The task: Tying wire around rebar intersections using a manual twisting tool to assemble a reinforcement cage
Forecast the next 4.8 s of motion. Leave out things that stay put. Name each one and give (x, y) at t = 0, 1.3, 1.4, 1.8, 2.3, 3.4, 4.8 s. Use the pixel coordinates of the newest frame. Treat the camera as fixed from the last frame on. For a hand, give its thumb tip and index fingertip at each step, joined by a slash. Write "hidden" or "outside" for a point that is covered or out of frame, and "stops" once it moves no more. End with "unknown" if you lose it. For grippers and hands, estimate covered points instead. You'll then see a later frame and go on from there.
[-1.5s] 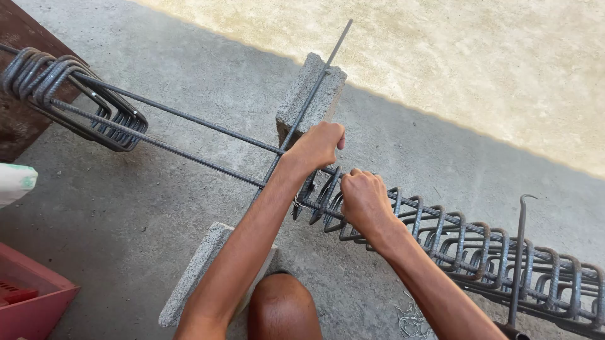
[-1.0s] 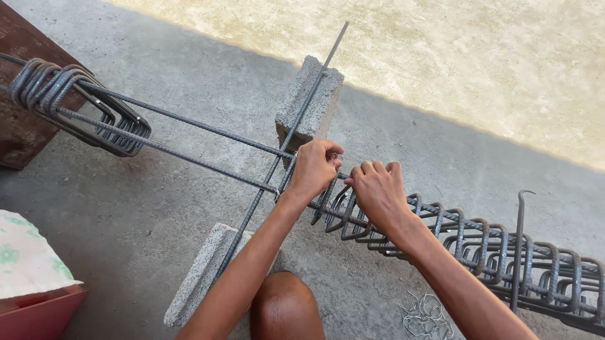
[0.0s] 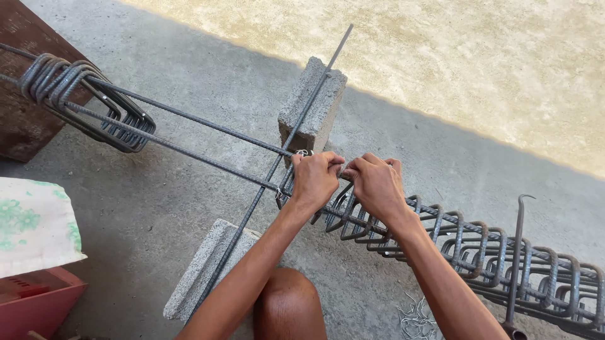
metal hook twisting tool with T-handle: (515, 269) (515, 269) (515, 269) (513, 260) (541, 254) (391, 238) (390, 248)
left hand: (339, 167)/(345, 165) (347, 170)/(340, 152) (348, 166)/(338, 147) (351, 161)/(341, 163) (355, 165)/(344, 169) (358, 161)/(345, 166) (347, 152)/(339, 155)
right hand: (345, 169)/(350, 171) (483, 232)/(494, 229) (504, 265)/(523, 261) (493, 306)/(520, 271) (527, 303)/(510, 277) (417, 320)/(410, 241) (454, 306)/(395, 258)

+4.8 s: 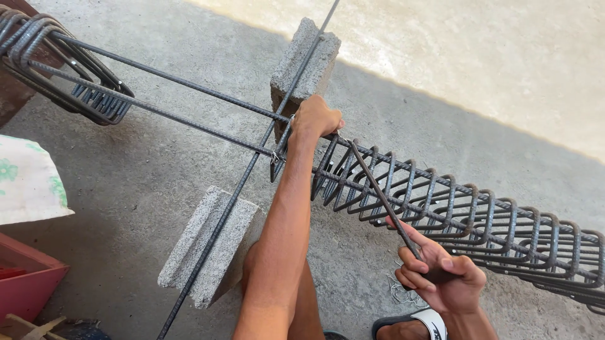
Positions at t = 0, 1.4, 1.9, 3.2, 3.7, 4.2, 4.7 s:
metal hook twisting tool with T-handle: (386, 203) (372, 205) (378, 209) (388, 213) (397, 208) (398, 212) (412, 219)
left hand: (340, 121)/(331, 124) (335, 127)/(327, 123) (336, 124)/(329, 118) (335, 130)/(331, 128) (333, 141)/(333, 138) stops
right hand: (446, 258)/(388, 219) (383, 281)/(395, 216) (388, 282)/(399, 221) (390, 271)/(390, 216) (393, 273)/(401, 220) (390, 276)/(397, 221) (401, 266)/(394, 219)

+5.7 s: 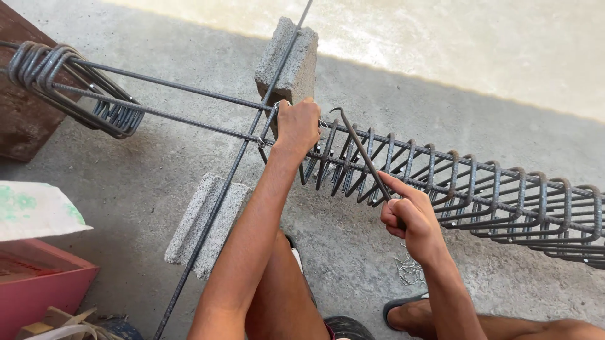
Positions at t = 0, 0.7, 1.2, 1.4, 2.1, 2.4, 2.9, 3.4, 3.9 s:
metal hook twisting tool with T-handle: (370, 165) (384, 172) (358, 170) (344, 171) (338, 171) (339, 170) (349, 162) (315, 144) (317, 143)
left hand: (313, 128)/(312, 122) (316, 112)/(310, 106) (309, 121)/(307, 121) (311, 127)/(309, 124) (312, 127)/(310, 123) (308, 123)/(308, 120) (304, 110)/(311, 101) (297, 145)/(298, 153) (304, 151)/(301, 154)
right hand: (395, 207)/(373, 175) (412, 231)/(393, 190) (363, 232)/(370, 183) (347, 229)/(361, 185) (338, 234)/(356, 189) (343, 230)/(350, 185) (356, 233)/(357, 183) (311, 179)/(318, 152) (321, 180)/(322, 152)

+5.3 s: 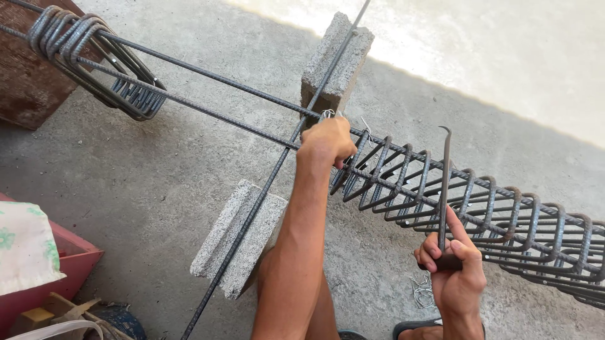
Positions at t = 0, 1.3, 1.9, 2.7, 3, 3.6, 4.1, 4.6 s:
metal hook twisting tool with T-handle: (444, 194) (423, 194) (362, 200) (343, 166) (343, 165) (375, 168) (371, 165) (379, 169)
left hand: (347, 155)/(341, 154) (368, 158)/(345, 164) (328, 100)/(329, 102) (325, 71)/(332, 65) (325, 72)/(330, 66) (339, 115)/(338, 119) (348, 160)/(350, 167) (349, 173)/(349, 160)
right hand: (457, 242)/(443, 203) (431, 248)/(423, 208) (358, 268)/(362, 214) (324, 229)/(326, 187) (336, 238)/(328, 193) (357, 241)/(355, 195) (364, 209)/(376, 170) (379, 205)/(382, 163)

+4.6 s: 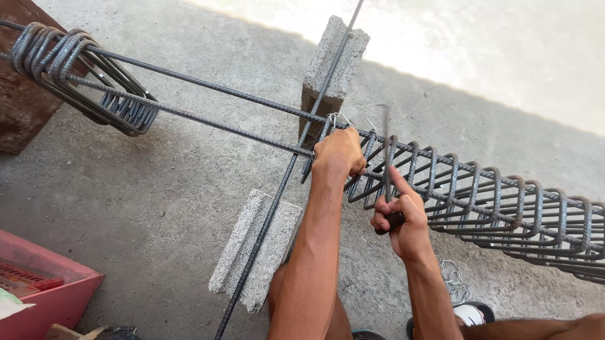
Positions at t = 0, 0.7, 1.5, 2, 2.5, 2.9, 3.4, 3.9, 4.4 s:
metal hook twisting tool with T-handle: (388, 170) (446, 189) outside outside outside outside outside outside outside
silver tie wire loop: hidden hidden hidden hidden hidden hidden hidden (419, 287) (424, 271)
left hand: (355, 175)/(354, 162) (351, 171)/(349, 168) (442, 267)/(427, 268) (415, 278)/(415, 277) (433, 285)/(421, 270) (425, 280)/(420, 281) (434, 271)/(428, 272) (415, 275)/(417, 289) (420, 274)/(417, 290)
right hand: (392, 205)/(389, 163) (437, 237)/(433, 187) outside outside (532, 305)/(577, 261) (533, 306)/(580, 259) (552, 294)/(589, 251) (543, 287)/(579, 252) (545, 286)/(580, 252)

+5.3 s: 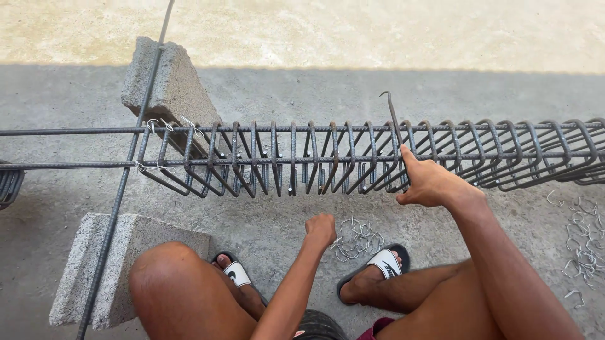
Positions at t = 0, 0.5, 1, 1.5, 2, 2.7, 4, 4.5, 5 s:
silver tie wire loop: (336, 242) (338, 245) (348, 242) (350, 222) (347, 221) (343, 221) (287, 187) (317, 191) (321, 195)
left hand: (327, 229)/(326, 229) (327, 251)/(328, 247) (333, 246)/(335, 248) (346, 224)/(335, 225) (339, 226)/(337, 230) (338, 216)/(331, 223) (287, 166)/(282, 218) (304, 174)/(286, 223) (316, 189)/(295, 222)
right hand: (396, 198)/(407, 150) (425, 203)/(406, 150) (411, 182)/(415, 123) (384, 175)/(374, 141) (370, 187)/(365, 161) (369, 193)/(378, 194) (296, 201)/(315, 214) (329, 184)/(348, 215) (328, 197)/(355, 210)

